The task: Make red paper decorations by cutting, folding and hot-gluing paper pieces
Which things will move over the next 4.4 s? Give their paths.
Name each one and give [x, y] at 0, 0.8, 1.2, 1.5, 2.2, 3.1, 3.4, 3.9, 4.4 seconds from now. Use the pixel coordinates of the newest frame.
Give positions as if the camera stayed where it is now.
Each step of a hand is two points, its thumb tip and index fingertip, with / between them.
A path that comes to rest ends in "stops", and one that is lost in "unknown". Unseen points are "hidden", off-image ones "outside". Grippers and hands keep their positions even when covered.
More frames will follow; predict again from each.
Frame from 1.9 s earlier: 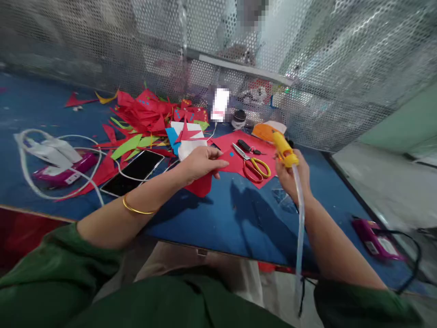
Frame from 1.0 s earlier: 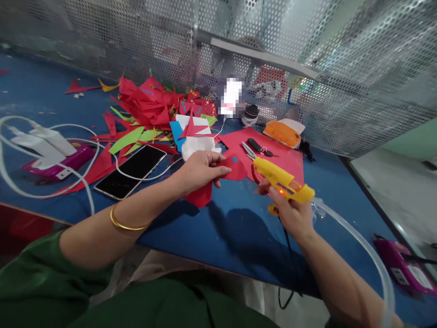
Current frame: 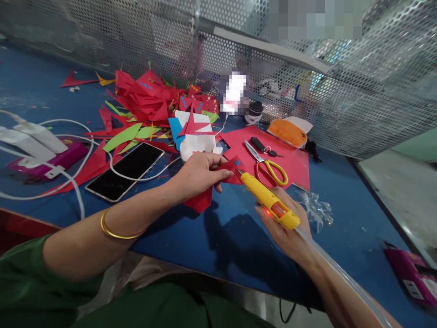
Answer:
yellow hot glue gun: [271, 202] [270, 202] [269, 202] [270, 202] [271, 202] [285, 198] [273, 194] [292, 176] [312, 192]
right hand: [257, 205]/[261, 207] [257, 204]/[265, 210] [256, 204]/[267, 211] [257, 204]/[266, 210] [258, 203]/[267, 210] [266, 200]/[270, 203] [261, 198]/[267, 201] [283, 185]/[286, 183] [318, 202]/[313, 196]

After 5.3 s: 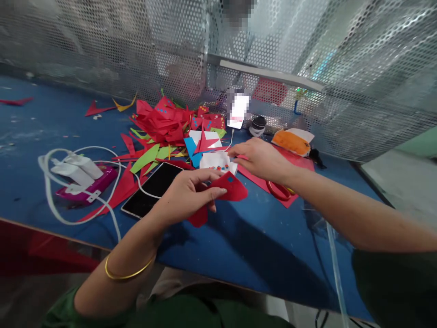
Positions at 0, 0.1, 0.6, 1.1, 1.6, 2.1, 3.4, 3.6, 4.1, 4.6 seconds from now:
red paper cutout with blue dots: [220, 190] [215, 184] [213, 195] [215, 194] [215, 195] [215, 194] [226, 185] [239, 193] [252, 202] [254, 200]
small blue sequin: hidden hidden hidden hidden hidden hidden [278, 165] [276, 178] [271, 205] [270, 203]
left hand: [230, 191]/[226, 191] [222, 185]/[218, 191] [211, 194]/[212, 200] [212, 193]/[214, 198] [212, 193]/[214, 197] [211, 192]/[213, 197] [227, 186]/[225, 191] [246, 191]/[235, 200] [264, 203]/[253, 205] [252, 202]/[253, 201]
right hand: [234, 158]/[227, 158] [228, 159]/[222, 159] [226, 169]/[225, 172] [215, 174]/[210, 176] [212, 173]/[213, 176] [216, 170]/[213, 171] [276, 162]/[280, 169] [288, 204]/[287, 210] [276, 206]/[273, 210] [274, 201]/[271, 205]

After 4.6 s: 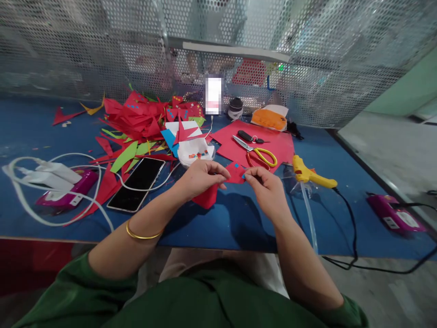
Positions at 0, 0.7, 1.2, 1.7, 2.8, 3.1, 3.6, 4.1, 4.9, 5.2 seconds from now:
red paper cutout with blue dots: [228, 177] [229, 179] [230, 172] [233, 171] [228, 183] stops
small blue sequin: [244, 177] [238, 175] [232, 174] [234, 177] [236, 178] stops
left hand: [226, 178]/[228, 178] [228, 182]/[229, 185] [233, 176]/[232, 178] [235, 179]/[234, 179] [235, 179]/[231, 184] [235, 179]/[232, 185] [235, 183]/[231, 186] [233, 183]/[231, 187] [234, 179]/[230, 185] [234, 176]/[228, 184]
right hand: [246, 175]/[245, 178] [237, 177]/[231, 181] [243, 174]/[242, 174] [241, 175]/[239, 178] [241, 178]/[242, 183] [241, 178]/[241, 182] [239, 179]/[240, 184] [237, 179]/[242, 171] [235, 180]/[239, 172] [238, 176]/[240, 172]

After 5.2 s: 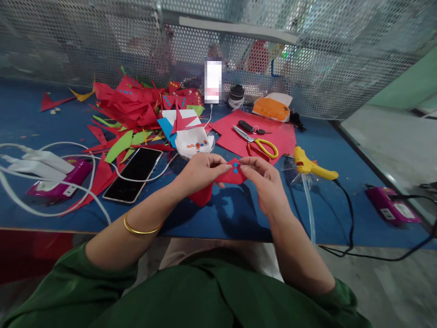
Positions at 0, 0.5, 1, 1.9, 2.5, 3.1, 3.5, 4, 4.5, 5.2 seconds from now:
yellow hot glue gun: [311, 165] [311, 165] [305, 162] [313, 124] [270, 167] [274, 176] [268, 179] stops
red paper cutout with blue dots: [227, 176] [228, 171] [221, 171] [215, 166] [213, 165] [216, 167] stops
small blue sequin: [236, 171] [235, 167] [234, 162] [228, 155] [226, 154] [228, 156] stops
left hand: [234, 167]/[228, 175] [236, 177]/[229, 179] [234, 172]/[228, 174] [230, 165]/[225, 165] [228, 162]/[225, 164] [228, 165]/[227, 167] stops
right hand: [239, 167]/[240, 163] [237, 173]/[242, 162] [315, 173]/[307, 164] [306, 132]/[302, 132] [258, 174]/[252, 171] [261, 185]/[258, 182] [256, 187]/[257, 185] [255, 184]/[259, 188] [255, 185]/[262, 188] [255, 185]/[265, 189]

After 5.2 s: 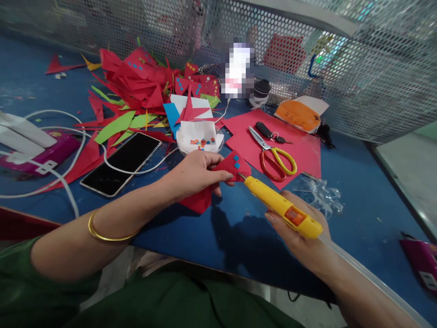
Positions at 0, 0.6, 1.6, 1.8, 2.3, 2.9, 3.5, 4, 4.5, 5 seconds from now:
yellow hot glue gun: [284, 208] [284, 208] [286, 205] [287, 204] [305, 174] [320, 180] [333, 192] stops
red paper cutout with blue dots: [221, 176] [220, 176] [220, 176] [220, 175] [219, 174] [218, 173] [172, 170] [164, 151] stops
small blue sequin: [237, 166] [237, 165] [237, 164] [237, 165] [236, 165] [238, 160] [195, 159] [177, 133] stops
left hand: [234, 177]/[234, 179] [235, 176]/[233, 177] [234, 175]/[232, 177] [234, 176]/[232, 178] [236, 175]/[232, 177] [237, 169]/[231, 169] [190, 159]/[187, 174] [174, 133]/[183, 142] stops

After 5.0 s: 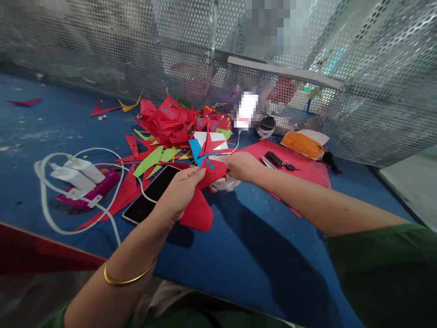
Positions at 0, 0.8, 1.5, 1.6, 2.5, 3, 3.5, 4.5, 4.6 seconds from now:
red paper cutout with blue dots: [201, 183] [201, 182] [202, 183] [202, 183] [256, 213] [263, 215] [260, 214] [262, 214] [264, 212]
small blue sequin: [212, 168] [211, 166] [212, 167] [212, 167] [275, 205] [282, 212] [273, 209] [277, 208] [277, 208]
small blue sequin: hidden hidden hidden hidden hidden [286, 219] [282, 219] [272, 217] [273, 218]
left hand: [212, 169]/[217, 173] [207, 168]/[215, 174] [208, 168]/[216, 173] [208, 168]/[216, 173] [265, 202]/[256, 218] [275, 222]/[265, 200] [265, 223]/[268, 225] [274, 220]/[269, 222] [275, 221]/[270, 222]
right hand: [228, 169]/[228, 171] [243, 155]/[243, 160] [227, 159]/[234, 164] [228, 158]/[235, 163] [294, 220]/[293, 227] [290, 217]/[287, 223] [293, 216]/[289, 221] [289, 218]/[285, 218] [285, 219]/[283, 220]

